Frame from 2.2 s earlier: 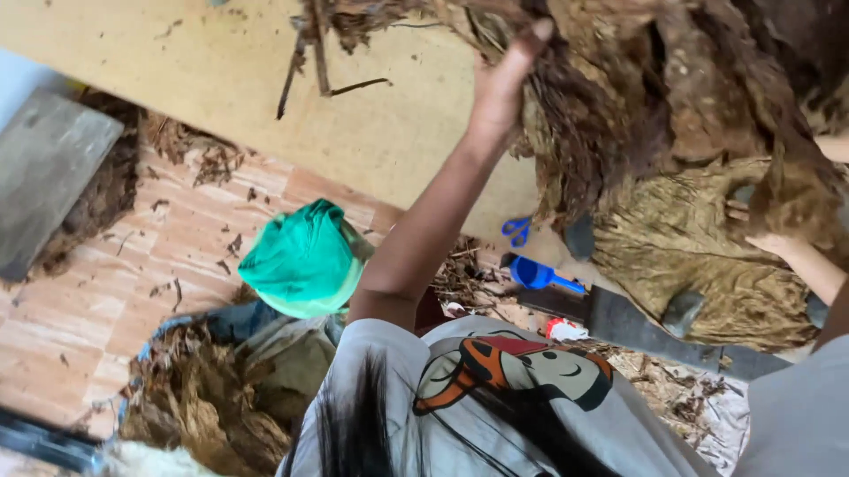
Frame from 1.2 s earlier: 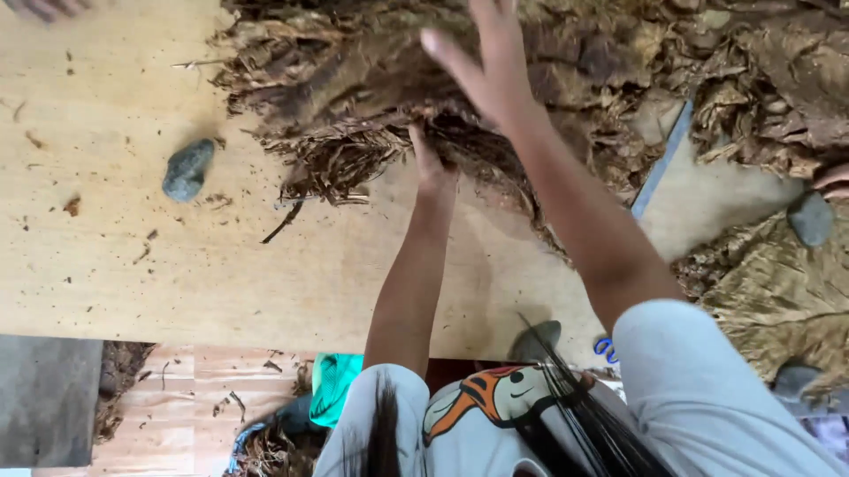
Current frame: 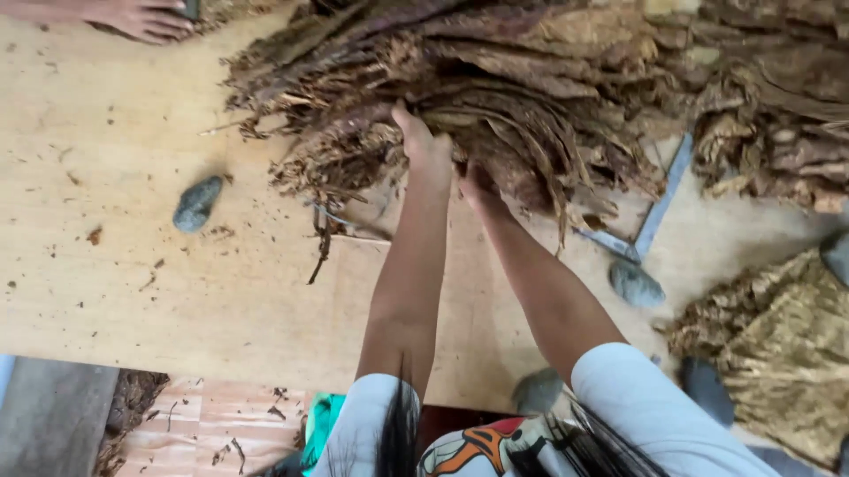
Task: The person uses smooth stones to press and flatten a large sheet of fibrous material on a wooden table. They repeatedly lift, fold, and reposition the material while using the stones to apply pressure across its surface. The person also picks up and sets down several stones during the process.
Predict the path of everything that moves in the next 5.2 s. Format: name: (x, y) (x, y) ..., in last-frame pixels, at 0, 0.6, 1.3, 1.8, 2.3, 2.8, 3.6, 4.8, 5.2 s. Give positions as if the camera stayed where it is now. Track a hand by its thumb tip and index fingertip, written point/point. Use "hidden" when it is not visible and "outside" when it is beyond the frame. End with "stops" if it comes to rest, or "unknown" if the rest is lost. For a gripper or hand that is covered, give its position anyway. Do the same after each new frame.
bundle of dried tobacco leaves: (451, 126) (425, 138) (431, 167) (402, 134) (397, 107) (388, 152) (375, 136) (334, 130) (335, 163)
elongated mottled gray stone: (198, 204) (198, 204) (198, 204) (198, 204) (198, 204) (198, 204) (198, 204) (198, 204) (182, 179)
small dark rounded stone: hidden hidden (452, 210) (452, 210) (452, 210) (460, 190) (492, 226) (491, 234) (491, 234)
left hand: (406, 71)/(406, 107) (395, 111)/(414, 122) (396, 258)/(370, 225) (325, 186)/(307, 158) (311, 142)/(309, 118) (320, 173)/(323, 143) (368, 186)/(390, 173) (260, 169)/(271, 160) (191, 191)/(176, 157)
right hand: (448, 159)/(459, 170) (431, 199)/(437, 178) (459, 263)/(475, 233) (489, 131)/(494, 151) (495, 114)/(490, 118) (443, 215)/(440, 196) (462, 244)/(468, 223) (365, 156)/(361, 127) (249, 233)/(238, 225)

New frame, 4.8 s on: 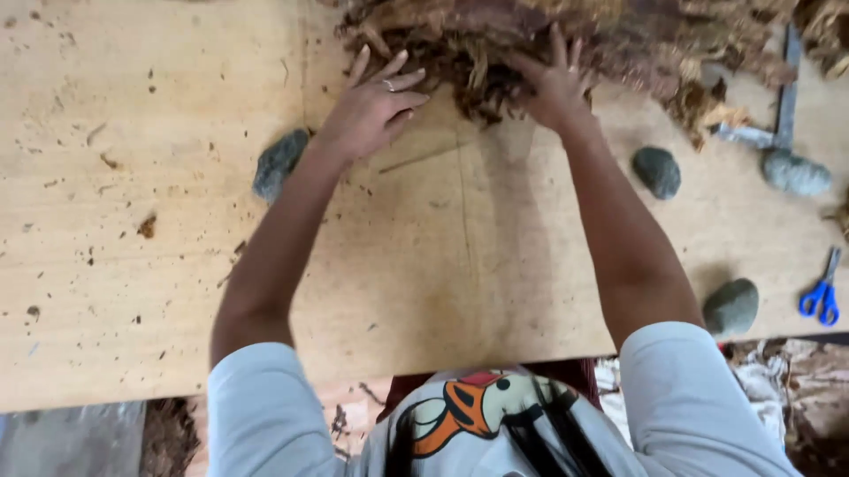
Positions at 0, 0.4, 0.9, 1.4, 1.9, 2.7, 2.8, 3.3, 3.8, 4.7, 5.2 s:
bundle of dried tobacco leaves: (517, 40) (562, 62) stops
elongated mottled gray stone: (277, 166) (292, 154) (290, 235) (308, 224) stops
small dark rounded stone: (655, 172) (655, 172) (655, 172) (655, 172) (655, 172) (655, 172) (655, 172) (655, 172) (652, 163) (535, 127) (526, 125)
smooth greenish-gray stone: (730, 306) (730, 306) (730, 306) (730, 306) (730, 306) (730, 306) (730, 306) (730, 306) (730, 306) (670, 232) (659, 207)
thin binding string: (422, 158) (422, 158) (475, 128) (554, 165) (739, 280) (675, 266) (670, 265) hidden hidden hidden hidden
left hand: (408, 116)/(423, 102) (300, 172)/(283, 125) (357, 220)/(355, 182) (472, 173)/(485, 152) (554, 161)/(575, 138) (551, 90)/(624, 74) (556, 93)/(627, 76) (571, 138)/(607, 118) (652, 205)/(682, 188) (569, 137)/(573, 91) outside
right hand: (514, 96)/(509, 58) (396, 208)/(381, 199) (449, 166)/(450, 159) (602, 179)/(599, 188) outside unknown

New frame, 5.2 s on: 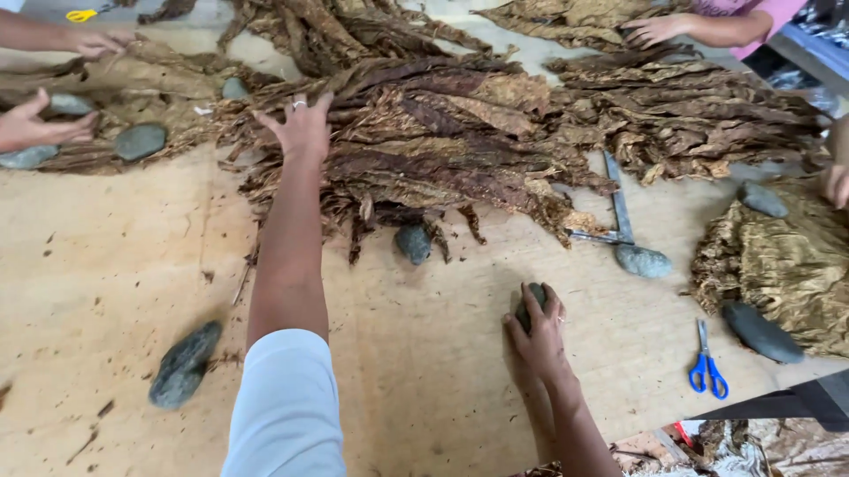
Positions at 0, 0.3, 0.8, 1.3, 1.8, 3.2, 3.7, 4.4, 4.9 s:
single brown tobacco leaf: hidden hidden (395, 295) (404, 322) (375, 322) (372, 345) (348, 349) (393, 345) (369, 357)
left hand: (314, 142)/(331, 93) (260, 47)/outside (299, 316)/(315, 308) (369, 326)/(356, 296) (339, 288)/(341, 289) (374, 276)/(390, 251) (468, 299)/(459, 286) (449, 272)/(449, 250) (488, 282)/(485, 275)
right hand: (509, 317)/(524, 286) (499, 326)/(524, 288) (479, 274)/(488, 266) (445, 325)/(440, 306) (402, 347)/(395, 333) (381, 421)/(376, 406) (481, 327)/(494, 307) (499, 321)/(511, 323) (505, 300)/(515, 295)

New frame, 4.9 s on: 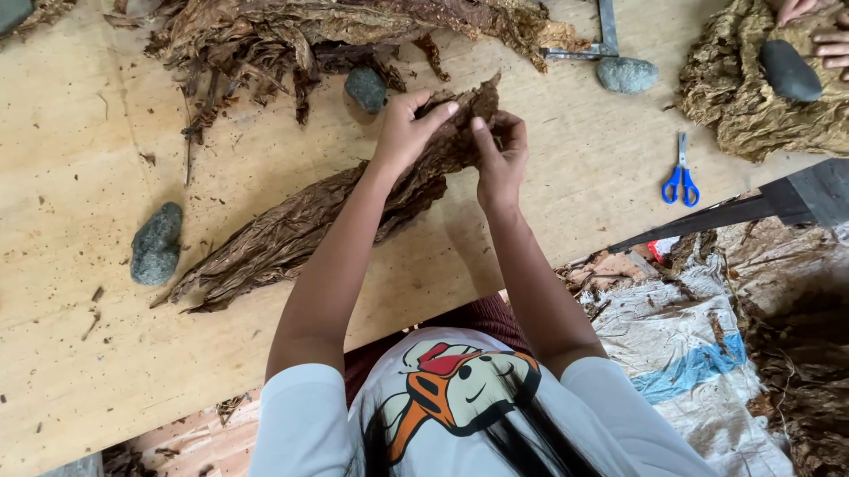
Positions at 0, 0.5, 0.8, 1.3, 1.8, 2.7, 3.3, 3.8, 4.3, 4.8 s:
single brown tobacco leaf: (345, 205) (391, 184) (396, 184) (403, 184) (427, 183) (441, 157) (424, 170) (401, 183) (391, 187) (409, 183)
left hand: (458, 105)/(455, 99) (434, 68)/(433, 62) (450, 69)/(451, 69) (416, 37)/(423, 44) (427, 116)/(425, 114) (432, 76)/(400, 28) (308, 192)/(302, 186) (253, 169)/(243, 153) (247, 218)/(255, 206) (281, 174)/(289, 164)
right hand: (478, 123)/(490, 118) (542, 128)/(537, 131) (463, 148)/(482, 167) (512, 173)/(512, 171) (535, 179)/(532, 187) (538, 186)/(548, 176) (380, 230)/(370, 211) (363, 260)/(365, 264) (327, 272)/(329, 263) (313, 242)/(309, 195)

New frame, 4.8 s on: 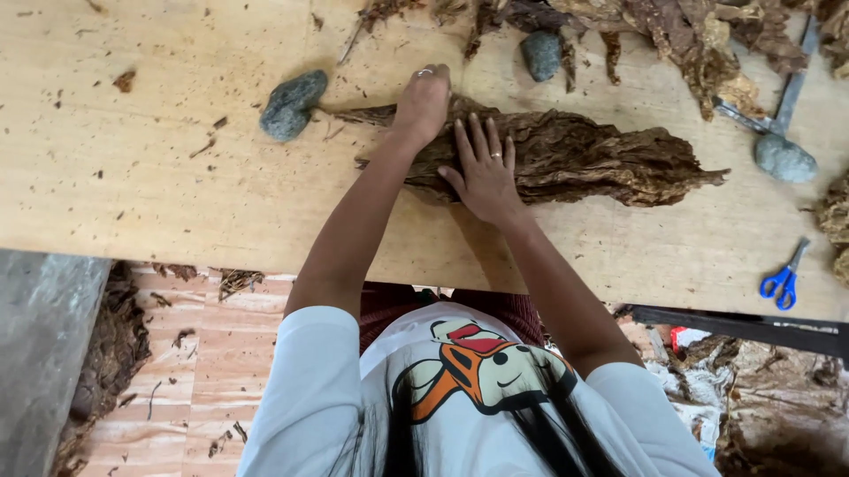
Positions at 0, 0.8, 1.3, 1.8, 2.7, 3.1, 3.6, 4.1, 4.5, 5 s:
single brown tobacco leaf: (550, 156) (539, 150) (528, 151) (540, 154) (534, 164) (530, 161) (532, 158) (526, 157) stops
left hand: (431, 92)/(443, 87) (404, 22)/(403, 19) (411, 200)/(413, 163) (403, 195)/(411, 190) (375, 216)/(381, 212) (390, 186)/(402, 147) (406, 158)/(417, 118) (422, 151)/(405, 106) (425, 147)/(397, 112) (421, 151)/(406, 124)
right hand: (442, 167)/(458, 122) (438, 165)/(454, 123) (440, 171)/(427, 151) (449, 141)/(425, 124) (419, 165)/(423, 126) (409, 170)/(399, 135) (423, 90)/(415, 71) (411, 107)/(395, 83) (393, 96)/(389, 95) (368, 110)/(368, 97)

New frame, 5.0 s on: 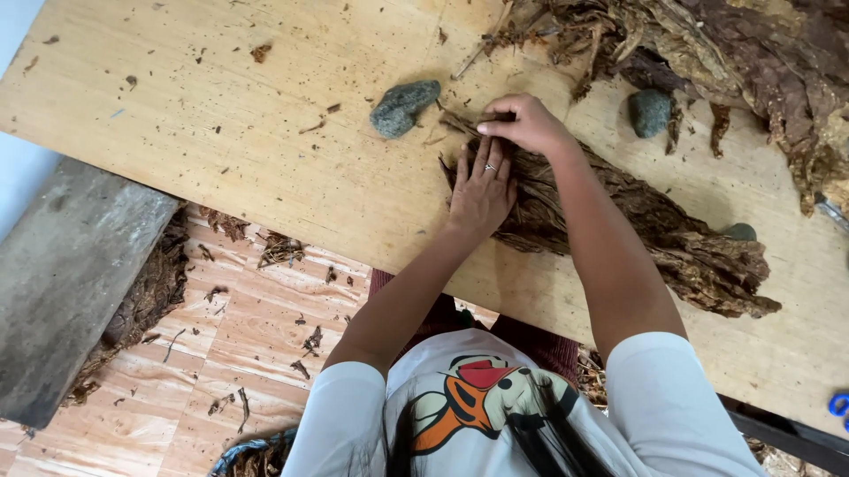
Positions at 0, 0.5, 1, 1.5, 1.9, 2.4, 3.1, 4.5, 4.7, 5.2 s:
elongated mottled gray stone: (405, 107) (397, 118) (447, 65) (447, 135) (445, 145) (463, 135) stops
small dark rounded stone: (650, 113) (650, 113) (650, 113) (650, 113) (650, 113) (650, 113) (650, 113) (640, 107) (681, 101) (607, 138)
single brown tobacco leaf: (617, 212) (599, 210) (621, 215) (607, 208) (597, 197) (612, 209) (634, 208) (601, 201) (599, 193) (610, 187)
left hand: (516, 183)/(507, 154) (513, 202)/(506, 163) (508, 163)/(489, 119) (502, 177)/(498, 150) (484, 189)/(497, 165) (570, 204)/(591, 192) (624, 141)/(622, 136) (634, 136)/(631, 134) (631, 120)/(635, 115) (653, 83)/(650, 87)
right hand: (482, 134)/(484, 123) (402, 155)/(368, 106) (436, 100)/(419, 44) (452, 161)/(424, 129) (446, 175)/(427, 146) (708, 255)/(726, 245) (641, 277)/(638, 270) (644, 107)/(659, 94) (703, 100)/(720, 79) (602, 151)/(640, 113)

